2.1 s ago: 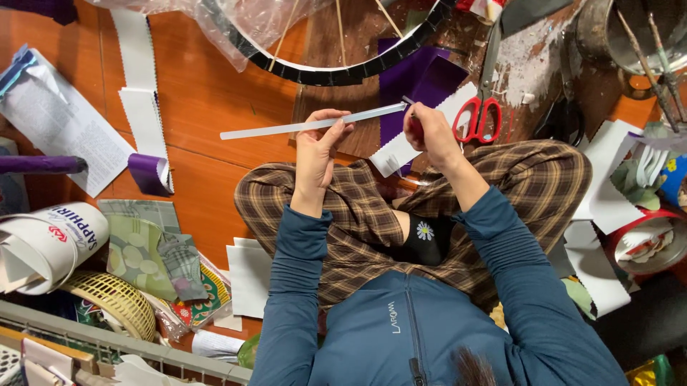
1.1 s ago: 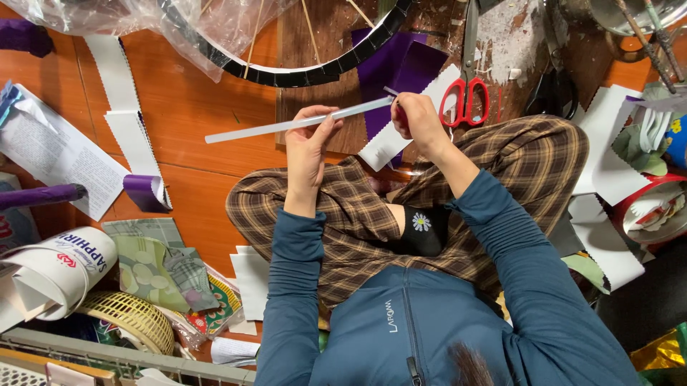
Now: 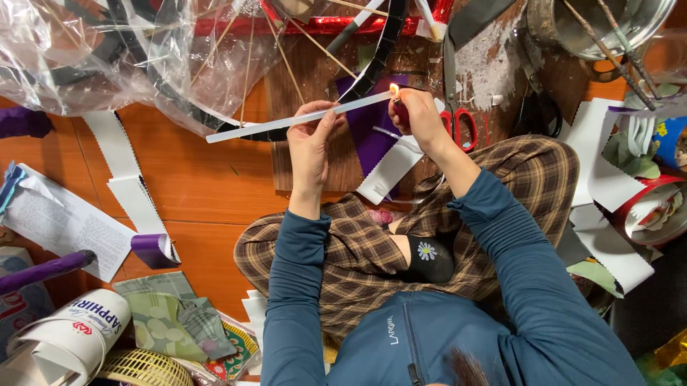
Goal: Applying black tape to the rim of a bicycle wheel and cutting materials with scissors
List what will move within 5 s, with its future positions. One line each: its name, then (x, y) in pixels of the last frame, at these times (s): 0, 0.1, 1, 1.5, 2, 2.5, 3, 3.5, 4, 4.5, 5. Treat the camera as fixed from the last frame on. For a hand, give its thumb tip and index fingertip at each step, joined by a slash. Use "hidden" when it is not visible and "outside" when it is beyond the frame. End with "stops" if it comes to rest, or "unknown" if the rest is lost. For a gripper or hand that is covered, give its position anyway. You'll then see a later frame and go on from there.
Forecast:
long translucent glue stick: (299, 119) (299, 119) (299, 119) (299, 120) (299, 120) (300, 120) (300, 121) (300, 122) (301, 122) (297, 121) (291, 87)
pink lighter: (400, 110) (400, 110) (400, 112) (399, 113) (399, 114) (399, 113) (399, 114) (399, 114) (400, 115) (400, 113) (444, 96)
right hand: (402, 96)/(391, 112) (401, 97)/(391, 113) (399, 97)/(390, 114) (399, 97)/(389, 114) (399, 98)/(388, 115) (398, 98)/(389, 115) (397, 99)/(390, 115) (399, 99)/(389, 115) (399, 100)/(389, 115) (394, 94)/(389, 112) (451, 39)/(452, 36)

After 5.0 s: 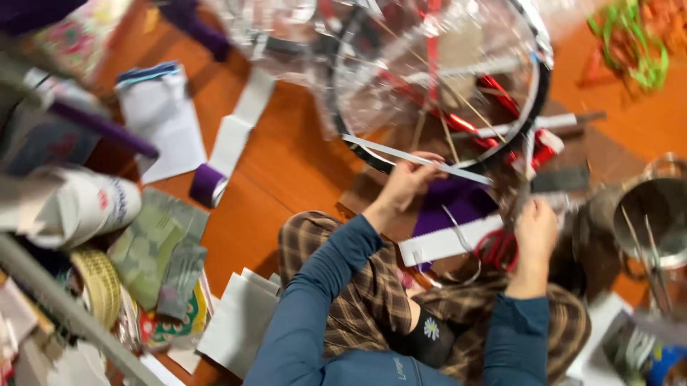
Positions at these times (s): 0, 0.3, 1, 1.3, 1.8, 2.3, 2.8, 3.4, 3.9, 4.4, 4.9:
long translucent glue stick: (416, 160) (420, 169) (516, 193) (473, 182) (460, 209) (450, 211) (460, 207) (460, 214) (467, 214) (467, 225) (468, 193)
pink lighter: (516, 230) (538, 236) stops
small piece of black tape: hidden hidden hidden hidden (418, 199) (417, 215) (417, 213) (422, 205) stops
left hand: (435, 166)/(437, 157) (450, 177)/(456, 165) (396, 194)/(399, 188) (401, 204)/(404, 200) (404, 182)/(413, 198) (411, 208)/(410, 207) (408, 201)/(397, 203) (404, 190)/(408, 198) stops
right hand: (525, 202)/(524, 201) (501, 197)/(499, 188) (539, 174)/(526, 169) (492, 194)/(491, 178) (452, 203)/(448, 196) (432, 207)/(429, 200) (434, 199)/(430, 191) (433, 207)/(427, 198) (442, 202)/(438, 191) (445, 210)/(443, 200) (453, 191)/(451, 184)

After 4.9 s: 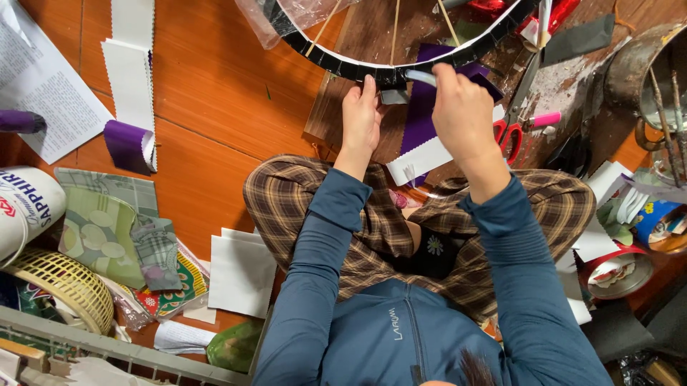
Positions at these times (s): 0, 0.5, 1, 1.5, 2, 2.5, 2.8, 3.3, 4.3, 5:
long translucent glue stick: (472, 102) (465, 39) (584, 132) (584, 141) stops
small piece of black tape: (394, 96) (394, 96) (394, 96) (394, 101) (394, 86) (401, 82) (402, 82) (402, 81) (400, 83) (396, 82)
left hand: (367, 78)/(373, 92) (367, 82)/(372, 94) (364, 81)/(370, 91) (367, 82)/(371, 95) (370, 85)/(379, 94) (389, 90)/(382, 97) (394, 91)/(384, 100) (397, 84)/(387, 91) (389, 77)/(388, 83) (387, 76)/(389, 76)
right hand: (441, 83)/(437, 72) (472, 57)/(472, 35) (620, 112)/(656, 102) (412, 110)/(416, 97) (407, 85)/(411, 83) (408, 80)/(413, 80) (407, 80)/(414, 80) (408, 78)/(410, 80) (408, 75)/(416, 67) (403, 89)/(400, 73)

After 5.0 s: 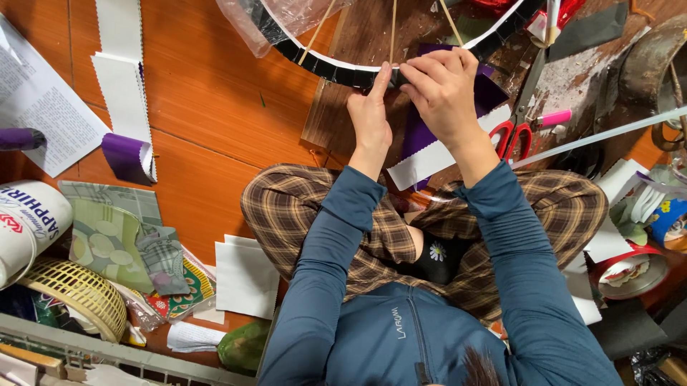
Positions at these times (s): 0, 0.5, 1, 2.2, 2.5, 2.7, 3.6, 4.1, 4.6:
left hand: (386, 70)/(390, 69) (386, 72)/(391, 73) (382, 71)/(385, 64) (389, 71)/(382, 65) (358, 64)/(383, 64) (355, 67)/(379, 60) (407, 58)/(382, 40) (406, 56)/(381, 46) (400, 55)/(380, 49)
right hand: (403, 84)/(400, 68) (406, 82)/(404, 65) (415, 83)/(410, 57) (412, 87)/(410, 96) (422, 120)/(423, 124) (432, 149)/(440, 165) (439, 176)/(443, 177) (438, 175)/(443, 172) (510, 147)/(502, 143)

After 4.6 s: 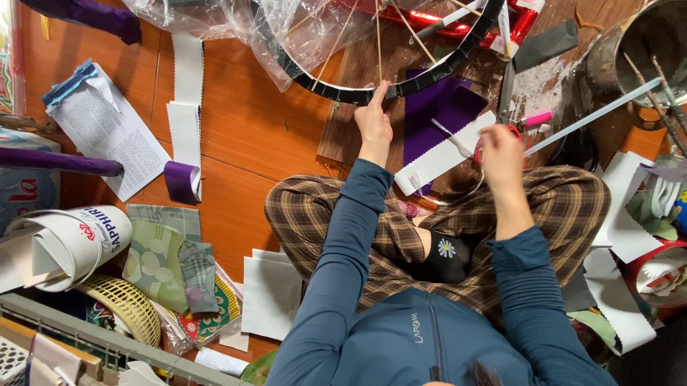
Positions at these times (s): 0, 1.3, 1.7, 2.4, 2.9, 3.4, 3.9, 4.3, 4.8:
left hand: (384, 80)/(371, 82) (387, 80)/(379, 79) (387, 77)/(375, 80) (315, 87)/(316, 87) (297, 98)/(303, 100) (291, 89)/(298, 89) (291, 94)/(296, 95) (296, 105)/(307, 100) (296, 104)/(314, 100)
right hand: (482, 138)/(476, 137) (393, 92)/(386, 81) (398, 97)/(393, 83) (405, 164)/(400, 156) (331, 90)/(332, 86) (318, 91)/(323, 90) (325, 91)/(328, 87) (329, 90)/(332, 89) (333, 90)/(336, 92)

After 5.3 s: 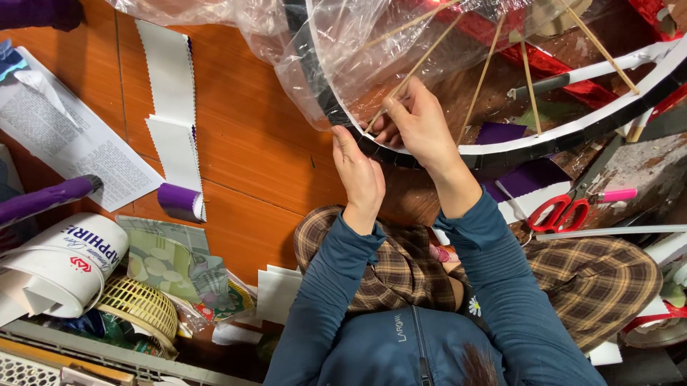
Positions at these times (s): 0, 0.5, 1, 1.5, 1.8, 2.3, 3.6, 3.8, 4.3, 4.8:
left hand: (337, 127)/(354, 112) (341, 124)/(351, 105) (333, 111)/(341, 95) (379, 93)/(376, 81) (384, 88)/(380, 77) (393, 86)/(393, 72) (454, 115)/(452, 101) (455, 113)/(450, 98) (464, 96)/(449, 84) (463, 90)/(449, 75)
right hand: (388, 98)/(390, 101) (386, 102)/(389, 105) (400, 120)/(399, 109) (409, 136)/(414, 112) (444, 145)/(452, 121) (491, 99)/(484, 100) (475, 126)/(480, 108) (474, 125)/(478, 101) (476, 118)/(477, 89) (501, 130)/(510, 98)

